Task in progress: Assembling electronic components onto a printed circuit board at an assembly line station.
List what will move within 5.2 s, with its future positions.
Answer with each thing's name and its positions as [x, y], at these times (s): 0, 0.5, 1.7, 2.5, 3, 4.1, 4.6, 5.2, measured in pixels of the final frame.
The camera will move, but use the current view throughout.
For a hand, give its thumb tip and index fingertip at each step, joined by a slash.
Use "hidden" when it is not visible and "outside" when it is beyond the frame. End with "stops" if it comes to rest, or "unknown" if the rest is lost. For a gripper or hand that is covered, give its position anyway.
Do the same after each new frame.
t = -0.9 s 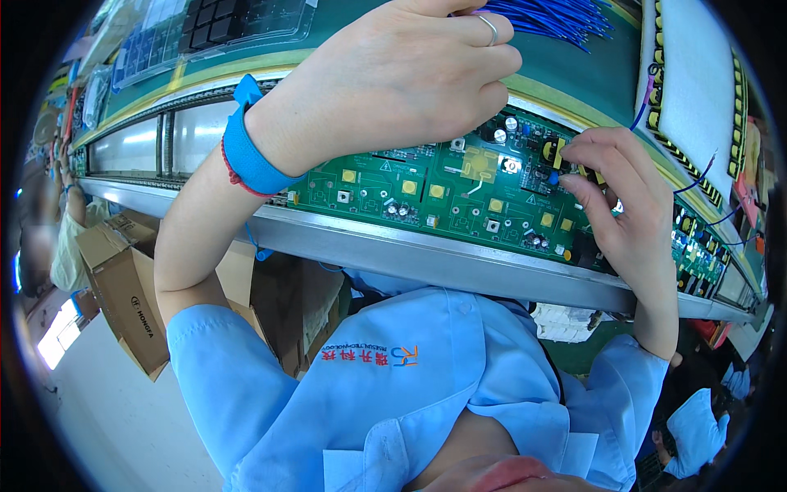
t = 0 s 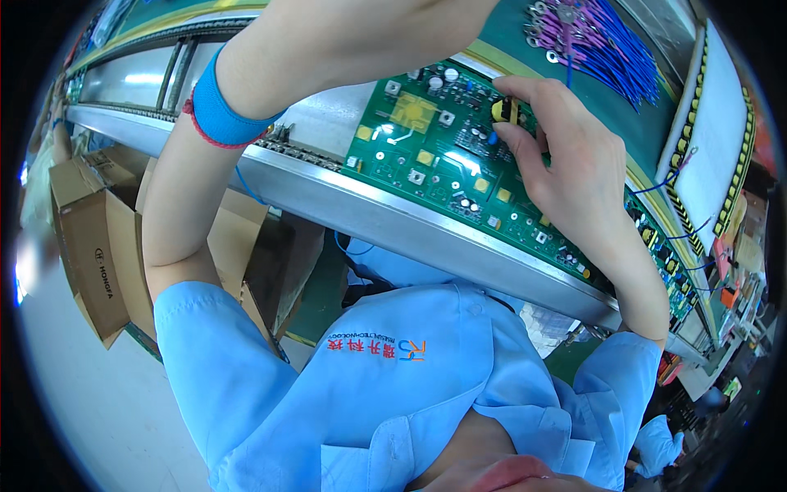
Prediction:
blue wire with ring terminal: hidden [423, 46] hidden [397, 14] stops
black box relay: hidden hidden hidden hidden hidden [447, 111] [442, 181] [425, 177]
left hand: outside [422, 34]/[412, 32] [407, 50]/[403, 50] outside outside [443, 157]/[493, 95] [420, 202]/[465, 172] [414, 205]/[463, 173]
right hand: [509, 134]/[507, 94] [501, 132]/[496, 84] [597, 83]/[589, 16] outside unknown

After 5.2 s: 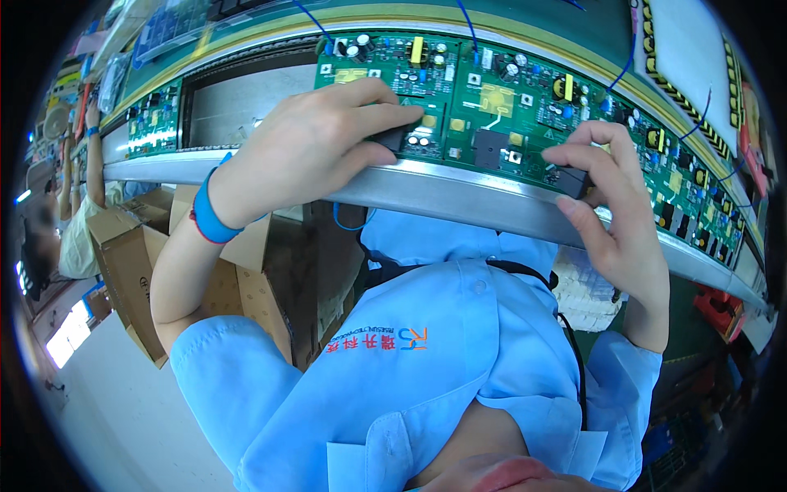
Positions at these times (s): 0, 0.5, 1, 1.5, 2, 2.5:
black box relay: [569, 181] [554, 165] stops
black box relay: hidden [357, 135] [303, 77] [345, 127] [337, 132] [337, 132]
left hand: [378, 160]/[411, 117] [384, 156]/[409, 102] [287, 89]/[319, 44] [330, 156]/[350, 108] [302, 95]/[300, 84] [313, 99]/[320, 94]
right hand: [567, 201]/[559, 153] [554, 186]/[545, 137] [558, 199]/[559, 141] [551, 196]/[548, 145] [547, 204]/[542, 157] [462, 203]/[463, 187]

